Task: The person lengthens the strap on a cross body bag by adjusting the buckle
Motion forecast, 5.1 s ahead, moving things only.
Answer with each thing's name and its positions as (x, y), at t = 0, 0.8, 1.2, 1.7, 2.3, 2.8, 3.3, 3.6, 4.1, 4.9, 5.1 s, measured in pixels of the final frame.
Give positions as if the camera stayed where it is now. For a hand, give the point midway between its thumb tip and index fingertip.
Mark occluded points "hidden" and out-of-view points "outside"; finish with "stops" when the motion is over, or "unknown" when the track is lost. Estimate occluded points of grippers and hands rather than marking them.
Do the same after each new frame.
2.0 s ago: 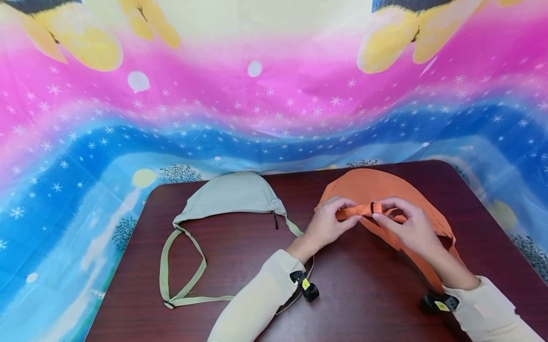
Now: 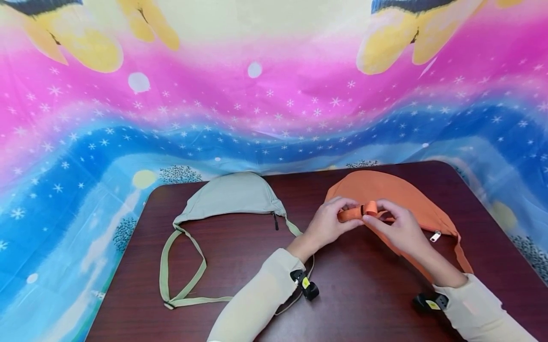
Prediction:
left hand: (364, 214) (359, 215) (361, 215) (352, 217) (358, 214) stops
right hand: (369, 214) (368, 215) (365, 214) (366, 213) (365, 217) (364, 217) (365, 217) (368, 226) (371, 230) (381, 226) (382, 228)

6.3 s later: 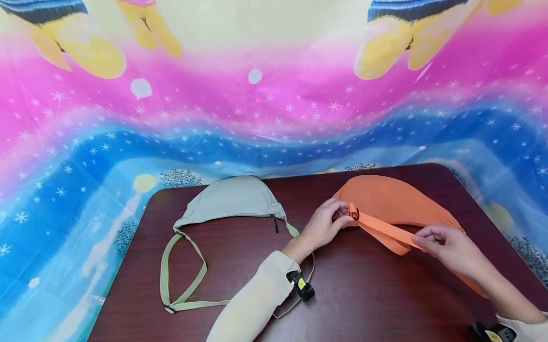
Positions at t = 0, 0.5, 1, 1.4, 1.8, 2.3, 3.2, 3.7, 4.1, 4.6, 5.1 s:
left hand: (356, 215) (355, 214) (357, 217) (357, 228) (351, 226) (334, 213) (335, 221) (334, 217) (333, 216) stops
right hand: (417, 241) (430, 248) (433, 249) (433, 257) (432, 285) (389, 289) (360, 288) (364, 297) (375, 317) outside (392, 334)

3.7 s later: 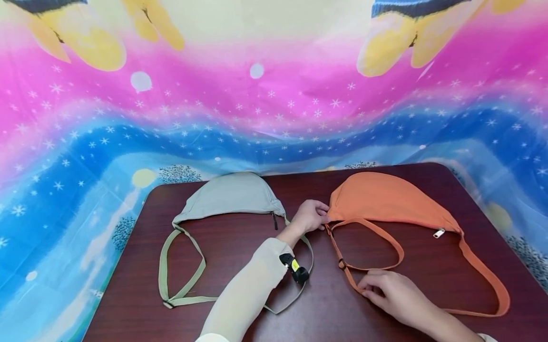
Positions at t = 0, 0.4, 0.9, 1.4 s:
right hand: (362, 295) (373, 315) outside (390, 332)

